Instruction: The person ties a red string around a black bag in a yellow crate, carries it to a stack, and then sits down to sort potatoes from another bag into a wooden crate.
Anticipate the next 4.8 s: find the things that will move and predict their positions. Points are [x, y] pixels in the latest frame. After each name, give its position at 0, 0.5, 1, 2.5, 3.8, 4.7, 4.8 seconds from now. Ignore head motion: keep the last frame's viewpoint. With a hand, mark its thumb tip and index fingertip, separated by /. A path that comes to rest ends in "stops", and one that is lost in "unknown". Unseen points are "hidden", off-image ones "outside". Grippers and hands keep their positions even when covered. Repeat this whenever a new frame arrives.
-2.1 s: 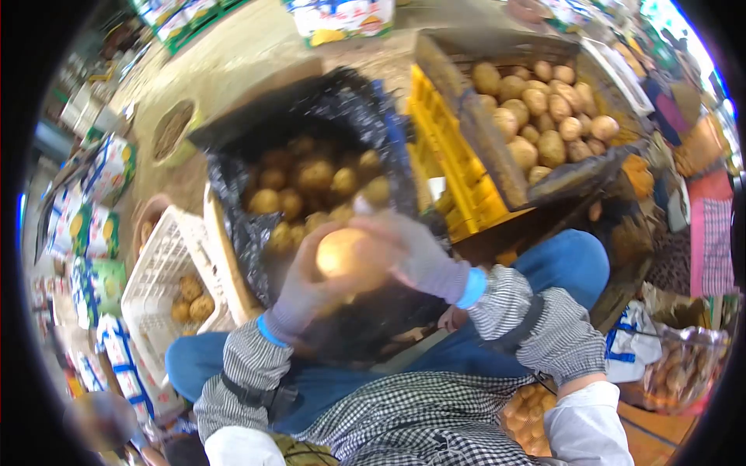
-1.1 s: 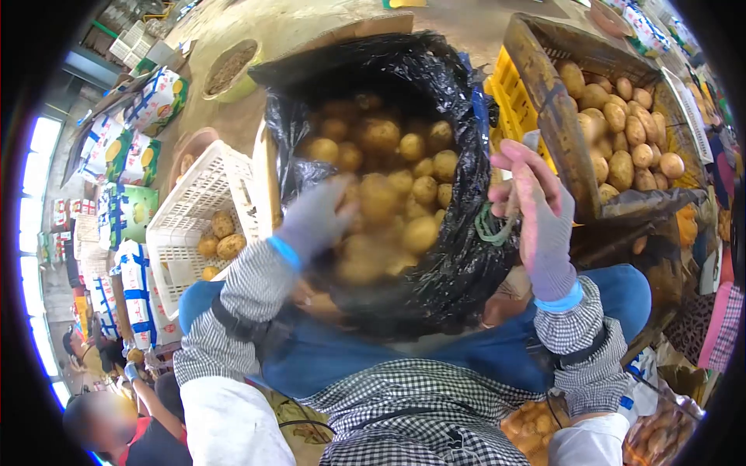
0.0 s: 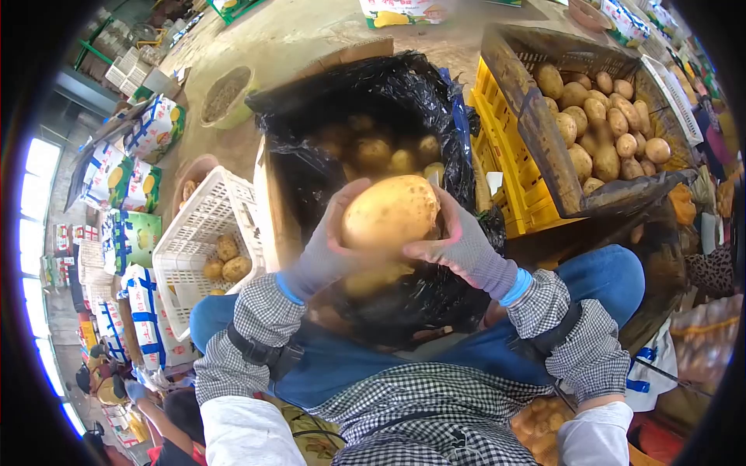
long yellow potato: [390, 213] [204, 198] [193, 236] [205, 265] [236, 266] stops
small knife with a green cord: [435, 183] [446, 190] [417, 199] [454, 194] [431, 186] hidden hidden
left hand: [385, 263]/[365, 184] [180, 206]/[216, 201] [168, 249]/[197, 235] [203, 265]/[191, 243] [401, 257]/[385, 197] [401, 247]/[389, 202] [395, 241]/[392, 203]
right hand: [407, 243]/[410, 182] [443, 196]/[433, 190] [431, 209]/[419, 202] [460, 219]/[446, 187] [423, 233]/[421, 194] [414, 229]/[404, 201] [416, 226]/[407, 198]

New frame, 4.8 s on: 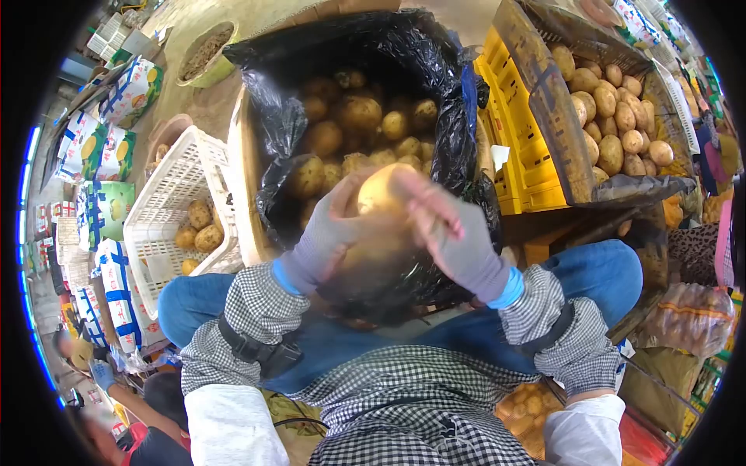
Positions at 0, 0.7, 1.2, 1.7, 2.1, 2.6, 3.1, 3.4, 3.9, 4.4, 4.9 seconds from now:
oval potato with dark spots: [386, 193] [394, 189] [377, 187] [386, 194] [388, 199] [386, 206] [405, 198] [443, 184] [460, 175] hidden hidden
large potato with a rough end: hidden hidden hidden hidden hidden hidden hidden [303, 178] [303, 178] [307, 184] [314, 195]
black plastic bag: [364, 146] [364, 146] [364, 146] [364, 146] [364, 146] [364, 146] [364, 146] [372, 169] [373, 152] stops
left hand: [394, 218]/[390, 171] [398, 223]/[384, 153] [391, 216]/[374, 161] [398, 220]/[378, 174] [399, 222]/[379, 178] [401, 236]/[376, 179] [336, 224]/[339, 178] [251, 193]/[253, 169] [260, 149]/[262, 122] [468, 111]/[464, 100] [440, 120]/[443, 114]
right hand: [420, 201]/[411, 167] [410, 206]/[406, 174] [437, 195]/[431, 150] [413, 217]/[399, 178] [430, 196]/[423, 158] [410, 220]/[395, 182] [426, 187]/[403, 171] [477, 158]/[432, 159] [505, 150]/[434, 152] unknown

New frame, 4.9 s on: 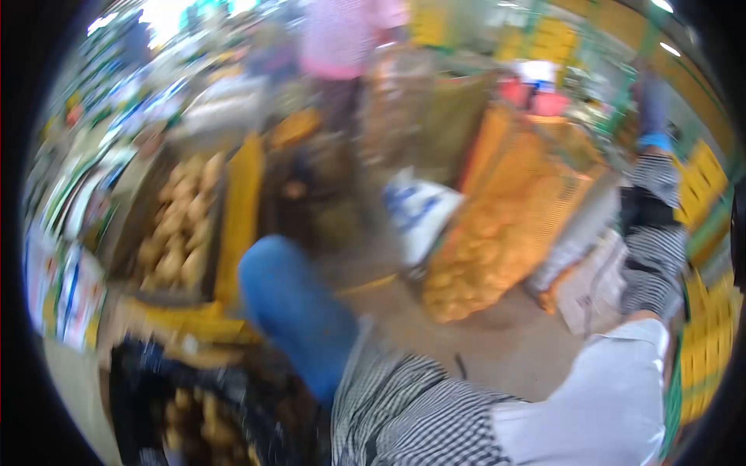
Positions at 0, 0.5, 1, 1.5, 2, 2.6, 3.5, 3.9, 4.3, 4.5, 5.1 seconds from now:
large potato with a rough end: [184, 465] [172, 462] [197, 443] [206, 440] [209, 441] [200, 444] [203, 440] outside outside hidden hidden
small knife with a green cord: hidden [128, 363] [168, 415] [179, 423] [183, 426] [173, 420] [180, 417] [181, 409] [182, 398] [183, 393] [183, 391]
left hand: [165, 386]/[165, 379] outside/[159, 443] [214, 448]/[185, 445] [224, 442]/[191, 443] [212, 449]/[194, 446] [192, 462]/[192, 446] [198, 456]/[198, 434] unknown
right hand: [628, 76]/[628, 63] [151, 372]/[130, 359] [211, 446]/[174, 418] [216, 449]/[190, 427] [217, 450]/[193, 431] [195, 436]/[183, 423] [183, 418]/[186, 420] [189, 404]/[173, 401] [190, 398]/[178, 393] [192, 402]/[175, 395] [185, 394]/[176, 396]

